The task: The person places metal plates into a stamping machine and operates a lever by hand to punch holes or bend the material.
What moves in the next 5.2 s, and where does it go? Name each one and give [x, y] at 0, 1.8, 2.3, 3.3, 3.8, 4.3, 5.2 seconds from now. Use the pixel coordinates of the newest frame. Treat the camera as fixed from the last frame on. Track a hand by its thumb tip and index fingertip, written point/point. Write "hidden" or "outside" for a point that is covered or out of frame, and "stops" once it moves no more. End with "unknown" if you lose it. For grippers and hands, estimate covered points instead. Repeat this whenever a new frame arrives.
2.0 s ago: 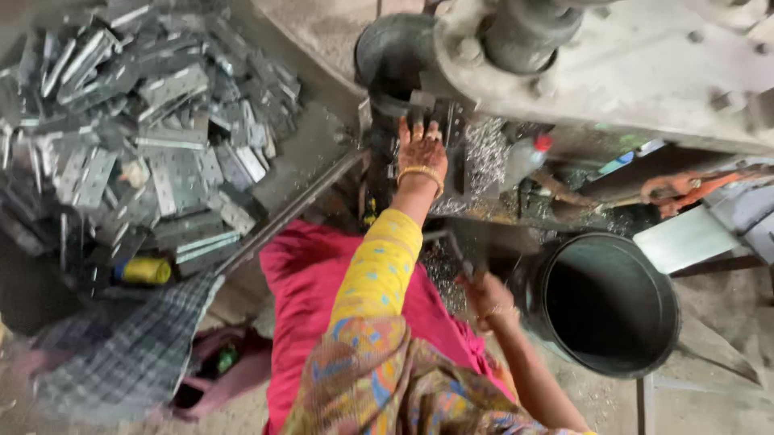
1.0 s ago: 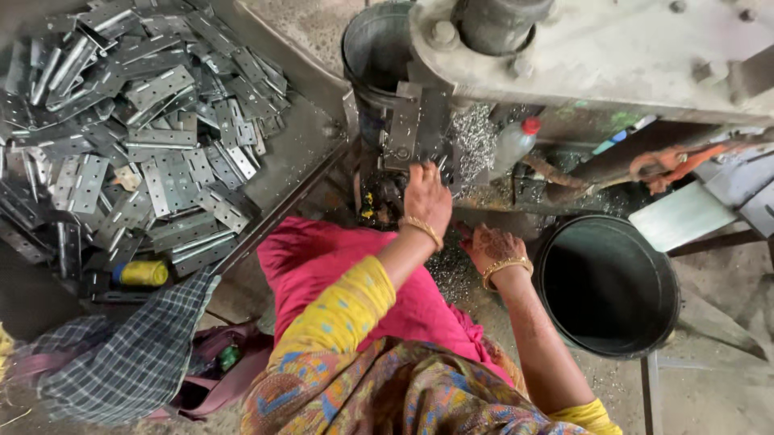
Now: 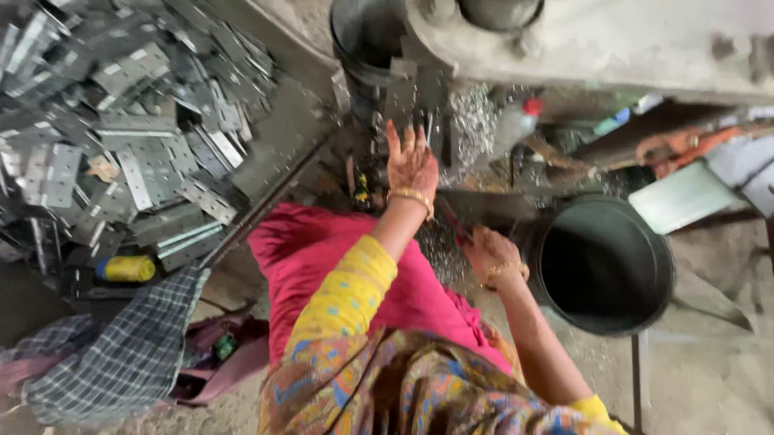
bent metal lever handle: [450, 220] [452, 227] [451, 228] [468, 216] [457, 232] [453, 223] [465, 212]
perforated steel hinge plate: [421, 130] [441, 101] [441, 101] [441, 101] [441, 101] hidden hidden
perforated steel hinge plate: hidden [255, 147] [245, 165] [431, 146] [426, 136] [433, 122] [442, 165]
left hand: [429, 165]/[424, 151] [256, 157]/[270, 156] [263, 175]/[250, 169] [443, 175]/[438, 160] [437, 157]/[429, 144] [441, 138]/[434, 128] [437, 180]/[439, 170]
right hand: [459, 244]/[477, 244] [456, 262]/[473, 265] [457, 262]/[474, 266] [472, 236]/[491, 220] [463, 259]/[480, 262] [463, 258]/[477, 260] [470, 222]/[489, 214]

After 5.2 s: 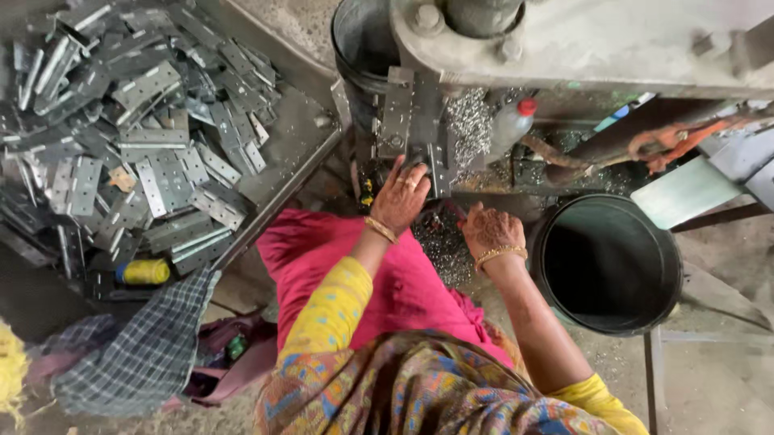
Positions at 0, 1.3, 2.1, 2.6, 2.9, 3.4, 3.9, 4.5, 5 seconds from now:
bent metal lever handle: [456, 211] [441, 233] [440, 231] [442, 228] [441, 226] [473, 205] [453, 227] [444, 233] [446, 231]
perforated steel hinge plate: [426, 167] [415, 132] [398, 134] [419, 109] [419, 109] [419, 109] [419, 109] hidden hidden
perforated steel hinge plate: hidden hidden hidden [232, 139] [263, 173] [398, 192] [416, 145] [414, 138] [412, 128]
left hand: [426, 181]/[428, 171] [427, 156]/[422, 148] [409, 143]/[406, 130] [251, 156]/[244, 152] [269, 181]/[245, 170] [396, 194]/[399, 172] [427, 166]/[420, 150] [420, 159]/[416, 142] [422, 150]/[417, 137]
right hand: [460, 222]/[480, 213] [451, 264]/[463, 259] [449, 264]/[461, 263] [455, 264]/[470, 265] [442, 252]/[458, 232] [424, 209]/[431, 185] [462, 250]/[478, 240] [448, 258]/[462, 257] [453, 257]/[470, 260]

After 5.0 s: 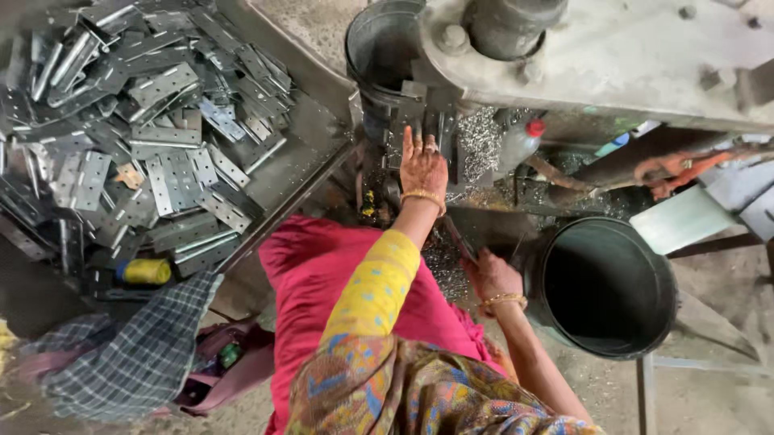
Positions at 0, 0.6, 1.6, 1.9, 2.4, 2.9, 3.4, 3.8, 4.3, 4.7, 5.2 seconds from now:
bent metal lever handle: [456, 237] [450, 241] [465, 217] [451, 240] [446, 237] [451, 232] [457, 236] [452, 226] [483, 210] [465, 225] [455, 239]
perforated steel hinge plate: [431, 133] [435, 124] [439, 157] [436, 143] [427, 135] [425, 126] [441, 112] stops
perforated steel hinge plate: hidden hidden hidden hidden hidden hidden hidden [286, 157] [410, 195] [430, 158] [426, 145]
left hand: [438, 156]/[433, 143] [440, 145]/[437, 126] [438, 184]/[433, 176] [437, 165]/[434, 155] [432, 162]/[428, 159] [431, 154]/[429, 146] [290, 146]/[282, 133] [295, 170]/[291, 155] [403, 200]/[405, 186] [439, 182]/[434, 172] [432, 171]/[427, 163]
right hand: [462, 263]/[479, 267] [459, 278]/[471, 276] [475, 235]/[492, 229] [459, 269]/[475, 269] [458, 268]/[474, 268] [463, 265]/[479, 268] [467, 271]/[482, 271] [467, 257]/[482, 244] [428, 212]/[425, 203] [476, 242]/[487, 230] [467, 267]/[476, 270]

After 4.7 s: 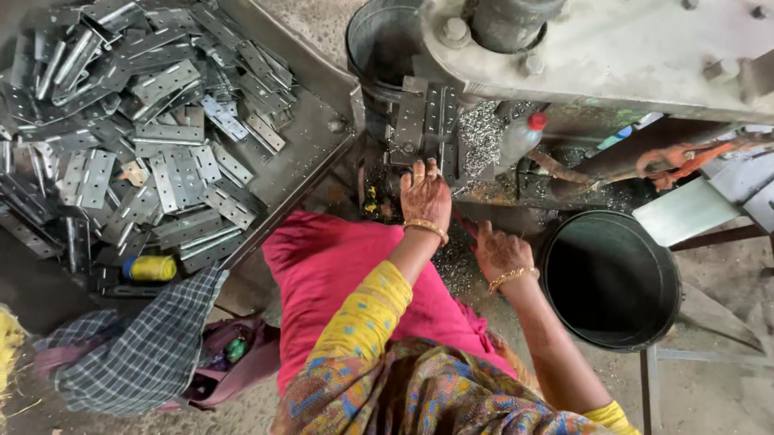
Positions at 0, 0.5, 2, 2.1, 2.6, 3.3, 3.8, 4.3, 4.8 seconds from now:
bent metal lever handle: [466, 224] [456, 238] [456, 234] [455, 221] [463, 229] [450, 238] [452, 225] [449, 237] [433, 242]
perforated steel hinge plate: [431, 157] [426, 143] [427, 139] [427, 151] [433, 142] [423, 145] [429, 129] [435, 124] [413, 125]
left hand: [439, 181]/[434, 171] [432, 169]/[428, 161] [436, 163]/[429, 144] [436, 184]/[429, 166] [435, 177]/[431, 166] [430, 166]/[425, 157] [435, 157]/[431, 153] [441, 153]/[437, 142] [419, 160]/[416, 140]
right hand: [476, 240]/[488, 228] [468, 266]/[477, 268] [467, 251]/[482, 244] [466, 237]/[483, 231] [464, 239]/[479, 233] [464, 265]/[476, 265] [459, 260]/[475, 261] [455, 267]/[470, 268] [444, 272]/[458, 267]

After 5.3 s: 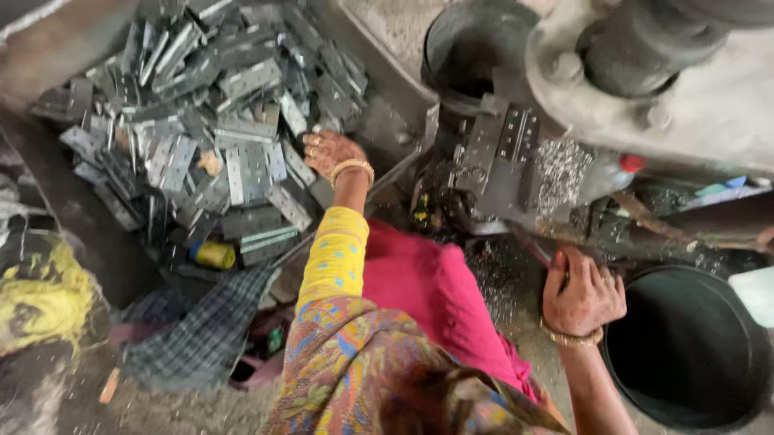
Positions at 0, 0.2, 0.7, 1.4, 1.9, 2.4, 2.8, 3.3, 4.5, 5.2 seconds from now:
bent metal lever handle: [520, 234] [527, 236] [558, 238] [525, 248] [517, 242] [511, 244] [506, 244] [538, 232] [511, 258] [502, 251]
perforated steel hinge plate: [322, 135] [329, 128] [476, 214] [505, 164] [508, 144] [510, 132] [511, 123] [522, 171] [510, 155] [501, 142]
left hand: [344, 140]/[321, 127] [337, 138]/[327, 131] [462, 223]/[465, 194] [509, 184]/[504, 170] [508, 168]/[503, 155] [514, 157]/[511, 138] [509, 147]/[509, 126] [520, 196]/[529, 185] [508, 183]/[505, 173] [505, 179]/[502, 164]
right hand: [562, 252]/[565, 246] [568, 249]/[569, 248] [478, 237]/[482, 219] [534, 274]/[548, 260] [520, 275]/[537, 280] [515, 271]/[529, 274] [510, 273]/[526, 277] [541, 254]/[566, 243] [512, 282]/[525, 284] [508, 280]/[523, 280]

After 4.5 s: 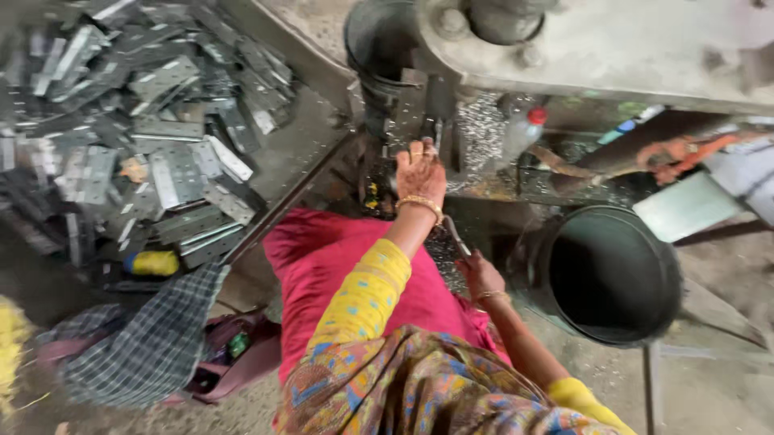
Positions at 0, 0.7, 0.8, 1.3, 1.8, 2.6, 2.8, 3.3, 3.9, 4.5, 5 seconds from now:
bent metal lever handle: [452, 232] [444, 227] [450, 224] [452, 233] [449, 230] [446, 216] [445, 214] [473, 195] [468, 215] [454, 228] [443, 232]
perforated steel hinge plate: [431, 135] [421, 125] [429, 124] [427, 123] [439, 101] [439, 101] [439, 101] [439, 101] [439, 101] hidden hidden
perforated steel hinge plate: hidden hidden hidden hidden hidden [281, 129] [278, 137] [392, 195] [431, 151] [425, 135] [421, 122]
left hand: [434, 161]/[430, 153] [431, 158]/[426, 145] [430, 157]/[425, 151] [425, 160]/[423, 140] [361, 166]/[344, 145] [283, 140]/[274, 133] [283, 148]/[280, 140] [394, 214]/[397, 194] [436, 183]/[430, 179] [431, 154]/[425, 142] [427, 148]/[424, 133]
right hand: [458, 254]/[470, 254] [454, 253]/[469, 251] [454, 254]/[469, 252] [466, 266]/[478, 266] [461, 268]/[474, 262] [456, 250]/[471, 244] [459, 251]/[471, 244] [403, 228]/[408, 193] [475, 232]/[490, 215] [467, 260]/[480, 255] [455, 263]/[468, 254]

